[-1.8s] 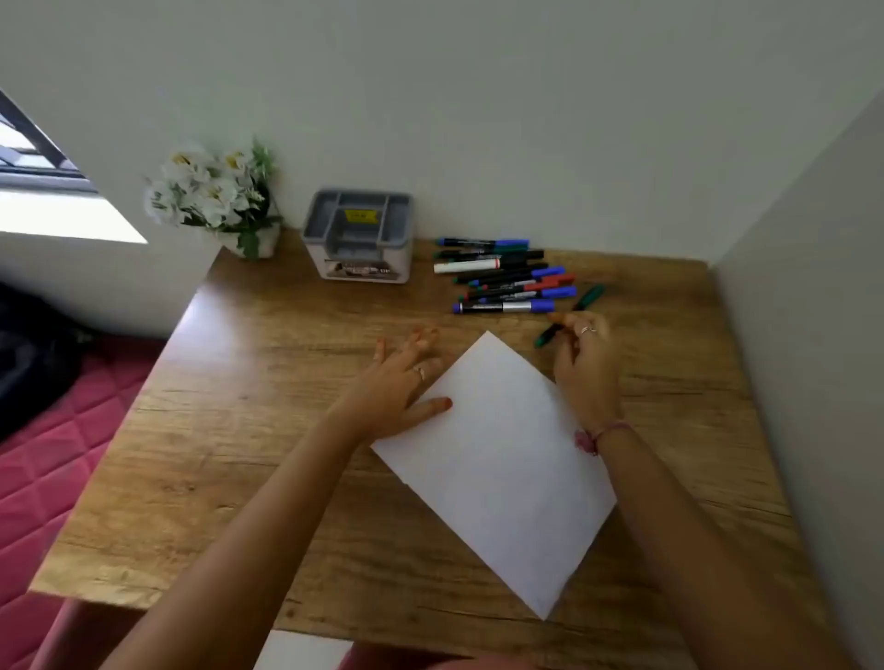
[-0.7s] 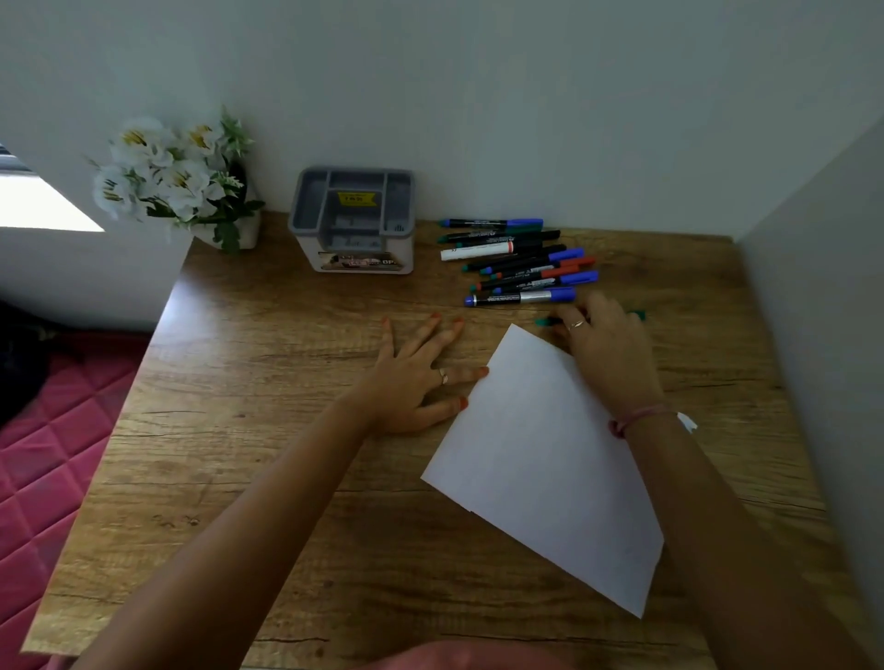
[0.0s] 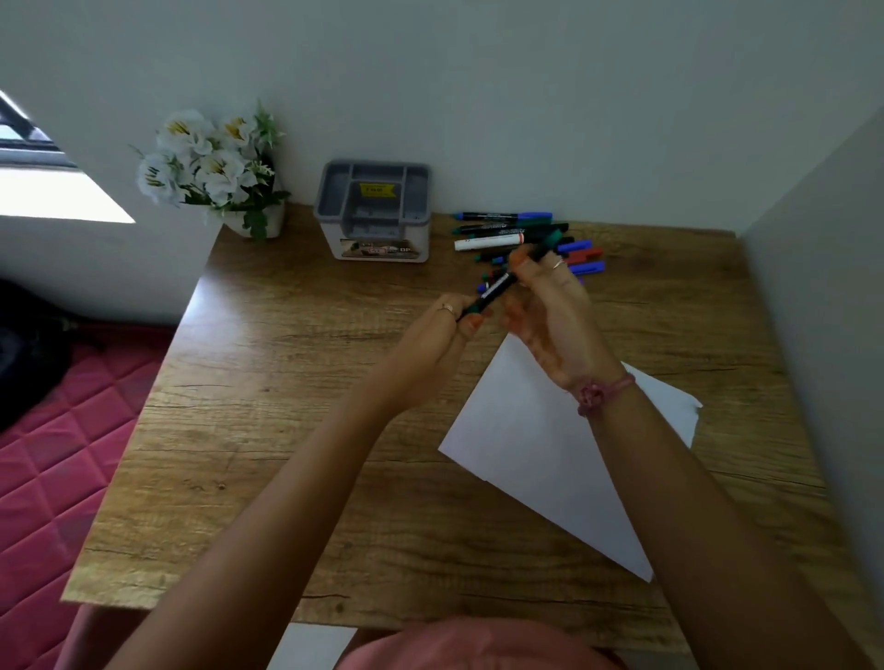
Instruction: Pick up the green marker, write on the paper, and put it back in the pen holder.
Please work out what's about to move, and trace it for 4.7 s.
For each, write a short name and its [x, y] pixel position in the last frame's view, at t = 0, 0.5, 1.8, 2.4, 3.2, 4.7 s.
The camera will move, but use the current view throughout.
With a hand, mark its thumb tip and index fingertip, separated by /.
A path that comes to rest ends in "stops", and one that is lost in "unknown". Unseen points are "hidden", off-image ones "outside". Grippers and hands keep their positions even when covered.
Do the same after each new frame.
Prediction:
green marker: [508, 276] [501, 337] [506, 400] [513, 418] [512, 394] [512, 389]
green marker cap: hidden hidden [392, 361] [412, 347] [430, 334] [430, 335]
left hand: [475, 316]/[485, 318] [481, 344]/[469, 375] [431, 376]/[410, 367] [448, 386]/[423, 355] [463, 376]/[438, 348] [461, 377]/[438, 351]
right hand: [512, 250]/[505, 257] [466, 320]/[441, 353] [475, 376]/[472, 361] [464, 398]/[463, 378] [455, 395]/[458, 393] [456, 391]/[457, 389]

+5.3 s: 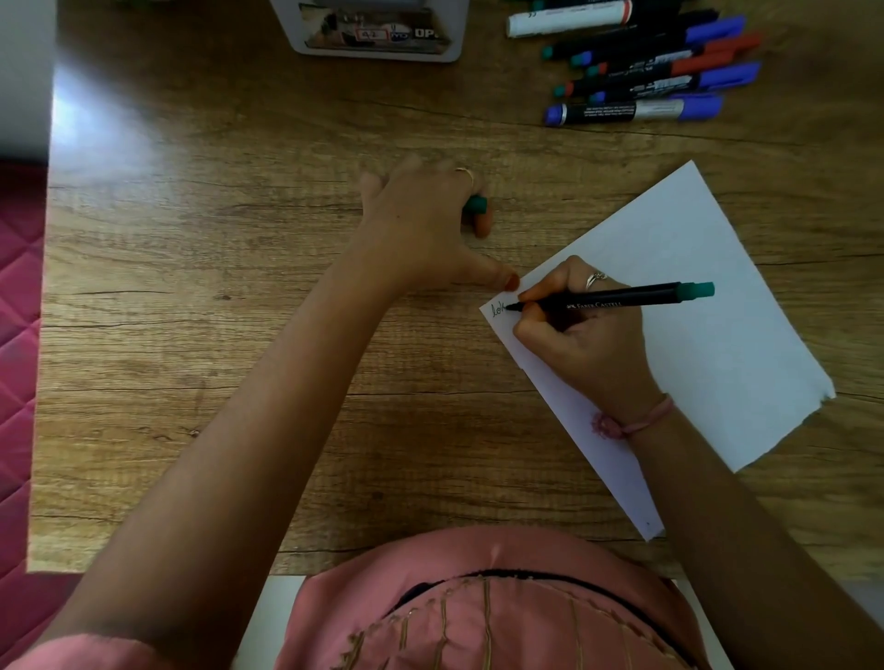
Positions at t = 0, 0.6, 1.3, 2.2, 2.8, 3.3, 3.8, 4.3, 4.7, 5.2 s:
green marker: [612, 297] [611, 296] [656, 244] [657, 277] [631, 237] [602, 198] outside outside outside outside
green marker cap: [475, 204] [475, 205] [479, 201] [512, 264] [538, 208] [510, 159] outside outside outside outside
left hand: [524, 275]/[484, 228] [522, 275]/[483, 227] [497, 213]/[500, 195] [602, 270]/[605, 281] [610, 215]/[626, 241] [611, 179]/[543, 93] outside outside outside outside
right hand: [520, 299]/[518, 294] [523, 292]/[523, 289] [653, 213]/[578, 213] [677, 288]/[666, 272] [634, 246]/[618, 220] [625, 217]/[613, 182] outside outside outside outside

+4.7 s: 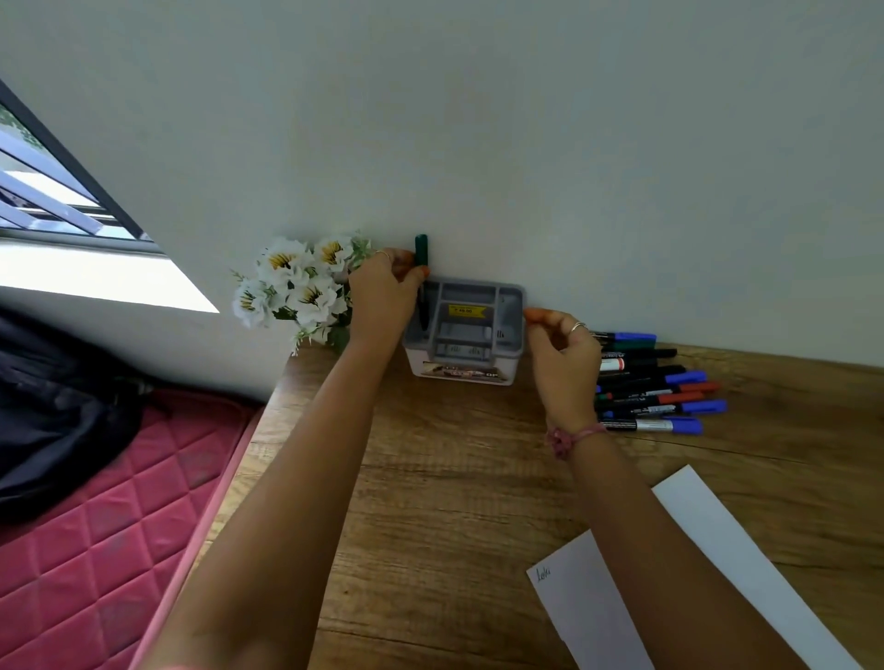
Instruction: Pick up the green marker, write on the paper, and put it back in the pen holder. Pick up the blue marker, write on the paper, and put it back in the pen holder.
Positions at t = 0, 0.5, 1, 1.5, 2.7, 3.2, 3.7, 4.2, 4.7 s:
thick blue marker with silver label: [649, 426] [649, 426] [625, 429] [628, 432] [718, 510] [669, 558] [641, 586] [640, 596] [633, 597]
white sheet of paper: [687, 601] [687, 601] [687, 601] [687, 601] [687, 601] [707, 634] stops
thick blue marker cap: [687, 427] [687, 427] hidden hidden [491, 477] hidden hidden hidden hidden
left hand: [421, 263]/[407, 251] [412, 251]/[402, 238] [514, 370]/[518, 368] [563, 424]/[569, 421] [549, 496]/[540, 473] [583, 549]/[558, 502] [584, 559]/[561, 508] [579, 570]/[561, 508] [579, 567]/[564, 509]
right hand: [534, 324]/[528, 310] [551, 336]/[543, 321] [633, 421]/[627, 405] [620, 424]/[616, 402] [679, 473]/[648, 470] [615, 563]/[612, 562] [579, 594]/[577, 576] [576, 595]/[577, 586] [567, 602]/[569, 587]

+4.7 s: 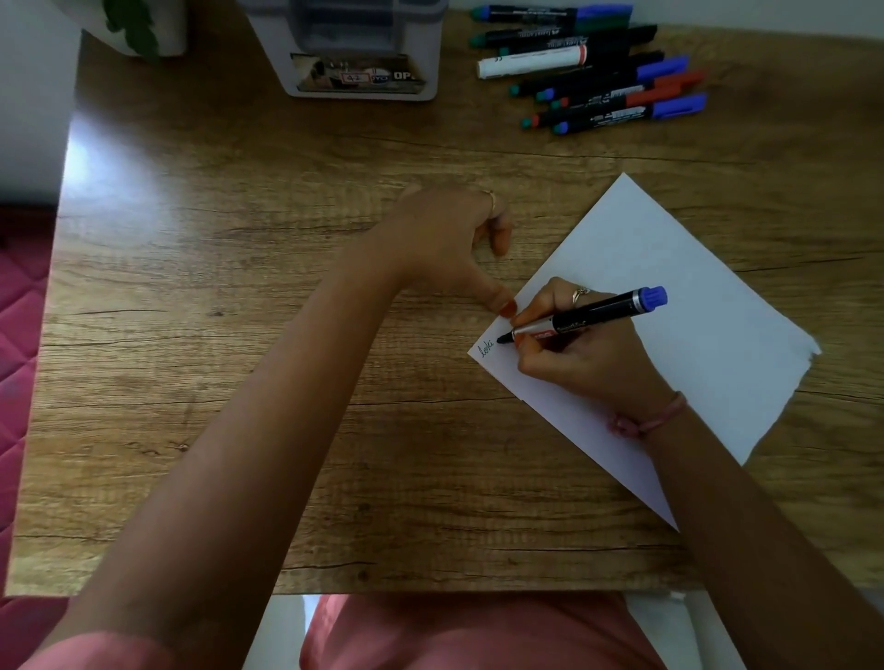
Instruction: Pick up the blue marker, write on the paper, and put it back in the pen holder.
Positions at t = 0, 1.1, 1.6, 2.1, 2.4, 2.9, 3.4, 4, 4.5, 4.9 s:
thick blue marker with silver label: [583, 316] [593, 311] [590, 303] [596, 304] [594, 303] [652, 261] [638, 245] [643, 259] [570, 222] [522, 218]
thick blue marker cap: hidden hidden hidden hidden hidden [471, 227] [490, 247] [527, 254] [476, 155] [460, 121]
left hand: [523, 303]/[507, 248] [525, 305]/[509, 250] [524, 304]/[508, 250] [523, 306]/[507, 249] [524, 303]/[508, 248] [524, 279]/[514, 233] [510, 270]/[527, 210] [549, 280]/[547, 233] [497, 169]/[505, 117] [486, 153]/[502, 81]
right hand: [510, 338]/[512, 323] [520, 323]/[518, 315] [518, 318]/[525, 304] [526, 315]/[528, 309] [518, 317]/[527, 306] [581, 272]/[581, 274] [636, 214]/[572, 218] [646, 238]/[645, 253] [577, 242]/[570, 208] [540, 240]/[500, 275]

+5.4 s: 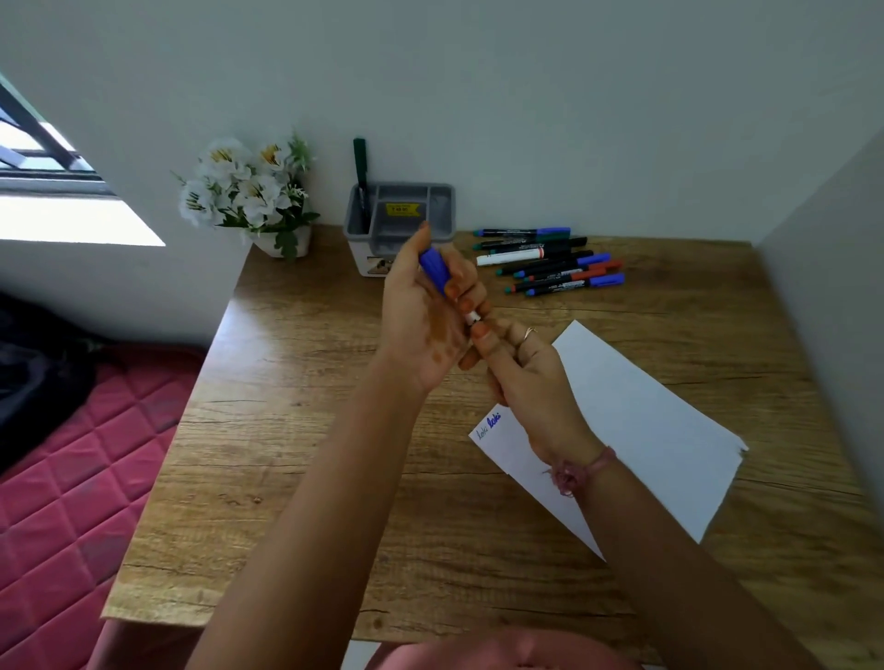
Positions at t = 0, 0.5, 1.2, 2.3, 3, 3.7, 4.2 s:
thick blue marker with silver label: [468, 314] [461, 326] [436, 305] [361, 194] stops
thick blue marker cap: [435, 268] [416, 283] [401, 253] [355, 153] [360, 164] stops
left hand: [433, 227]/[462, 273] [416, 258]/[462, 257] [398, 232]/[429, 241] [362, 161]/[346, 158] [370, 178]/[344, 169] [530, 256]/[531, 250] [542, 292]/[532, 283]
right hand: [477, 323]/[467, 328] [464, 335]/[479, 328] [441, 306]/[446, 306] [488, 339]/[489, 333] [491, 341]/[490, 339] [515, 331]/[510, 320] [559, 326]/[556, 317]

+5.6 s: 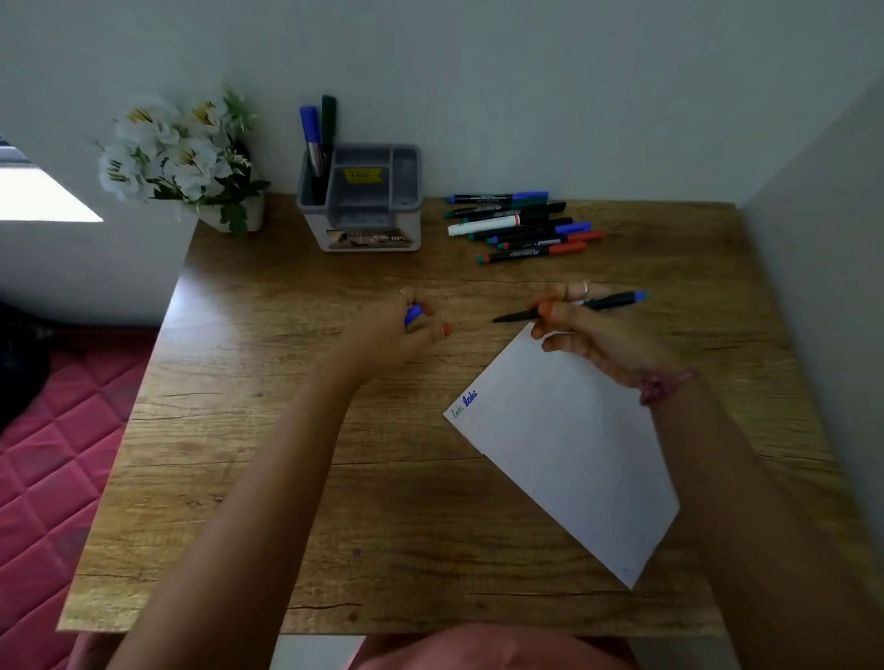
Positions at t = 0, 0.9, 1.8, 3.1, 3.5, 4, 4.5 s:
thin blue marker with black barrel: [572, 307] [552, 346] [536, 365] [543, 362] [544, 359] [544, 358] [559, 323]
thin blue marker cap: [413, 315] [463, 308] [465, 307] [466, 307] [466, 307] [466, 308] [450, 311]
left hand: [455, 321]/[432, 312] [493, 356]/[464, 302] [496, 359]/[467, 299] [497, 360]/[468, 304] [496, 361]/[467, 303] [497, 358]/[467, 301] [487, 325]/[471, 321]
right hand: [543, 307]/[531, 305] [500, 362]/[492, 353] [488, 381]/[484, 375] [492, 373]/[491, 372] [493, 372]/[493, 370] [493, 369]/[491, 368] [517, 333]/[513, 332]

